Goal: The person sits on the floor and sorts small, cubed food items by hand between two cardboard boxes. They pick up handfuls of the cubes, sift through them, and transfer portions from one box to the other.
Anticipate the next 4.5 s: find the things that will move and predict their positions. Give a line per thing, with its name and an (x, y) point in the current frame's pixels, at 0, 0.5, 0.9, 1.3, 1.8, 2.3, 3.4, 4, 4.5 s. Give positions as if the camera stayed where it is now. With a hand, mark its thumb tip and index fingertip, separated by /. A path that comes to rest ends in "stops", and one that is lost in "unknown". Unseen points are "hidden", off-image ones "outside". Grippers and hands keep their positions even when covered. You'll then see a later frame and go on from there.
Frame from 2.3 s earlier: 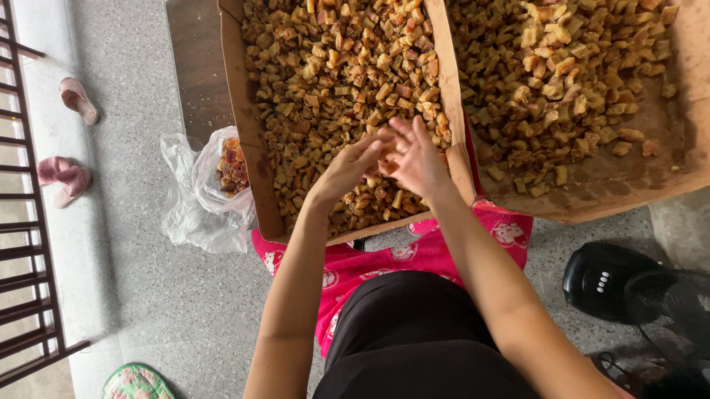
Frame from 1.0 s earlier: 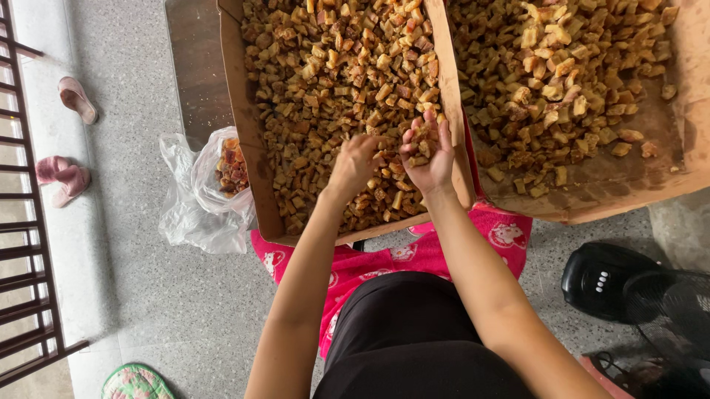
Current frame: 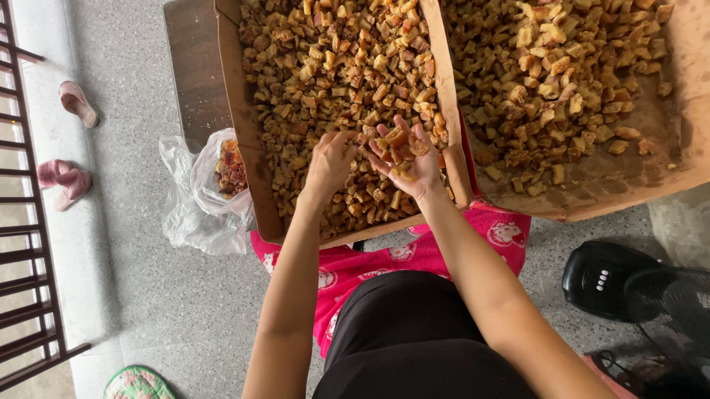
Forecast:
handful of golden food cubes: (401, 150) (406, 149) (402, 149) (402, 153) (405, 151) (403, 155) (398, 154) (388, 170) (397, 162)
left hand: (353, 142)/(354, 133) (349, 184)/(343, 169) (362, 163)/(364, 141) (359, 152)/(366, 132) (367, 205)/(356, 179) (382, 136)/(391, 128) (360, 133)/(362, 136) (374, 135)/(375, 138) (385, 139)/(388, 129)
right hand: (419, 125)/(398, 119) (429, 124)/(407, 113) (426, 124)/(399, 117) (419, 126)/(401, 119) (428, 124)/(403, 116) (426, 124)/(393, 115) (416, 127)/(392, 122) (388, 143)/(376, 140) (411, 133)/(384, 133)

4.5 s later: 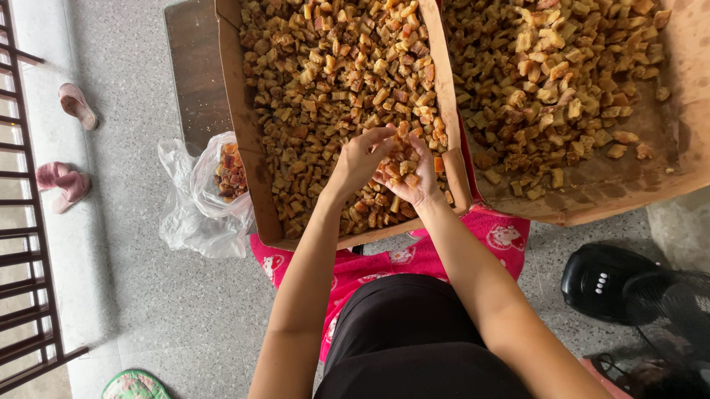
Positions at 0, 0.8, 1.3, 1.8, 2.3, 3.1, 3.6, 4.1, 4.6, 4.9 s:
handful of golden food cubes: (399, 163) (523, 27) hidden hidden hidden hidden hidden hidden hidden hidden
handful of golden food cubes: hidden hidden hidden (378, 161) (394, 155) (397, 159) (399, 157) (397, 160) (400, 155) (426, 139)
left hand: (388, 140)/(391, 131) (387, 194)/(363, 158) (383, 216)/(370, 182) (383, 175)/(389, 143) (360, 136)/(363, 113) (367, 146)/(374, 140) (384, 122)/(394, 115) (378, 141)/(381, 131) (361, 154)/(360, 131) (394, 204)/(373, 165)
right hand: (413, 134)/(386, 134) outside/(533, 2) (419, 101)/(418, 106) (406, 130)/(383, 134) (417, 129)/(394, 120) (423, 128)/(393, 125) (424, 127)/(395, 122) (423, 128)/(396, 122) (427, 125)/(399, 124) (463, 107)/(431, 106)

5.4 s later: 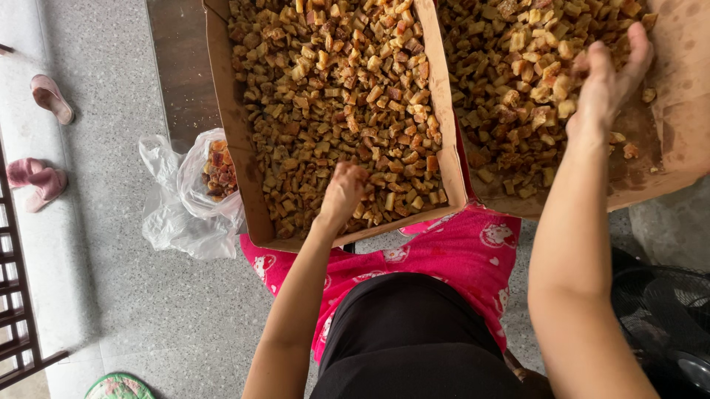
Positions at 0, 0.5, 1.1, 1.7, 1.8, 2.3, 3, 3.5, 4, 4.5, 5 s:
handful of golden food cubes: hidden hidden (391, 154) (392, 156) (391, 159) (397, 152) (411, 149) (405, 158) (402, 147) (404, 147) (402, 157)
left hand: (357, 181)/(360, 172) (325, 170)/(300, 146) (326, 145)/(333, 138) (381, 129)/(396, 131) (384, 123)/(399, 127) (362, 129)/(364, 119) (334, 171)/(330, 160) (400, 136)/(399, 127) (357, 125)/(358, 114) (358, 207)/(351, 189) (402, 148)/(404, 137)
right hand: (593, 49)/(626, 24) (377, 187)/(382, 149) (402, 142)/(393, 139) (416, 129)/(383, 129) (414, 129)/(383, 128) (422, 126)/(389, 123) (425, 127)/(408, 119) (425, 128)/(393, 122) (428, 125)/(402, 120) (432, 125)/(408, 117) (423, 129)/(393, 124)

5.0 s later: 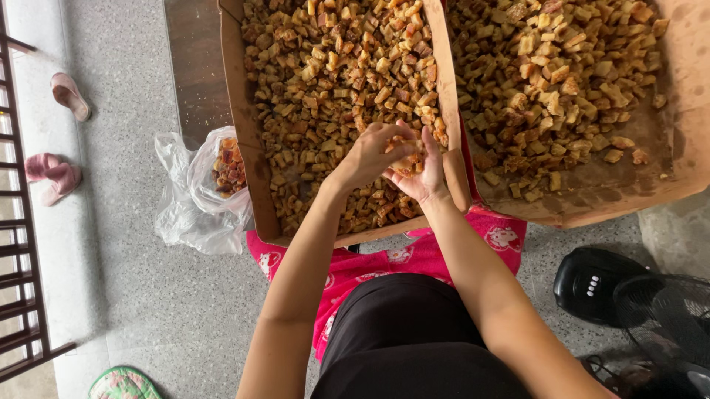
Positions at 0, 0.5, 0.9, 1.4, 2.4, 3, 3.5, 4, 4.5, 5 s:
handful of golden food cubes: (407, 158) (406, 159) (409, 155) (530, 86) hidden hidden hidden hidden hidden hidden
handful of golden food cubes: hidden hidden hidden hidden hidden (402, 158) (401, 159) (403, 160) (422, 145) (425, 144)
left hand: (407, 149)/(409, 138) (382, 142)/(415, 143) (357, 154)/(358, 137) (361, 189)/(352, 167) (387, 165)/(375, 149) (331, 157)/(340, 155) (379, 141)/(384, 134) (399, 125)/(409, 121) (366, 149)/(364, 139) (351, 199)/(354, 179)
right hand: (428, 131)/(399, 126) (432, 128)/(399, 128) (430, 127)/(408, 126) (572, 59)/(540, 62) (410, 169)/(417, 147) (402, 146)/(391, 146) (410, 135)/(390, 135) (427, 129)/(389, 124) (447, 124)/(426, 118) (447, 125)/(429, 118)

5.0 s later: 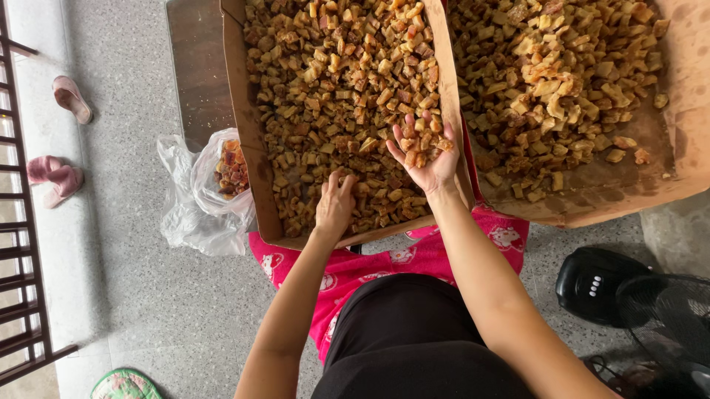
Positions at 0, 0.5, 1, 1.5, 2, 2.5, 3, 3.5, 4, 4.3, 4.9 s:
handful of golden food cubes: (423, 141) (409, 149) (407, 148) (504, 113) hidden hidden hidden hidden hidden hidden hidden
left hand: (350, 196)/(353, 177) (381, 151)/(399, 138) (348, 145)/(358, 124) (329, 225)/(299, 188) (355, 195)/(339, 177) (344, 228)/(306, 185) (353, 181)/(327, 161) (301, 166)/(286, 140) (328, 180)/(310, 170) (303, 208)/(290, 193) (347, 156)/(345, 144)
right hand: (445, 122)/(426, 114) (435, 123)/(406, 115) (428, 122)/(409, 123) (535, 83)/(513, 93) (475, 122)/(471, 122) (413, 210)/(393, 165) (371, 177)/(380, 135) (411, 122)/(413, 94) (368, 158)/(361, 146) (395, 138)/(391, 126) (403, 123)/(385, 122)

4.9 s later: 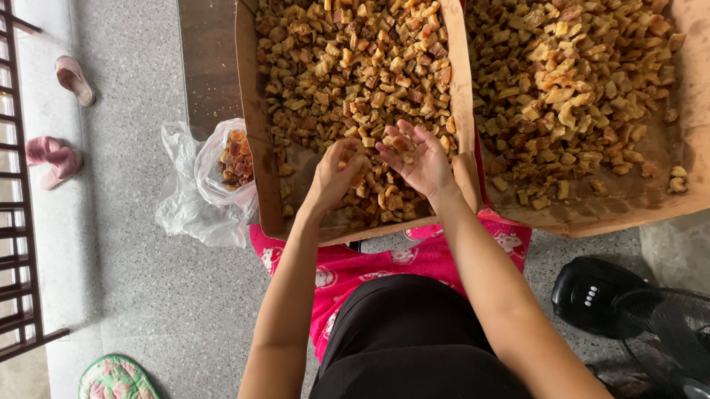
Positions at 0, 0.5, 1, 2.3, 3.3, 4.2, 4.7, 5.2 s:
handful of golden food cubes: (399, 145) (411, 154) (416, 153) (414, 152) (426, 149) (424, 150) (409, 157) (424, 147)
left hand: (360, 156)/(357, 144) (402, 131)/(404, 122) (418, 160)/(419, 153) (405, 148)/(406, 129) (357, 197)/(335, 163) (341, 171)/(338, 161) (346, 154)/(349, 148) (369, 142)/(376, 124)
right hand: (418, 126)/(399, 123) (436, 125)/(400, 126) (436, 129)/(400, 128) (437, 127)/(411, 127) (443, 125)/(429, 128) (437, 127)/(427, 129) (410, 134)/(399, 135) (433, 126)/(431, 123)

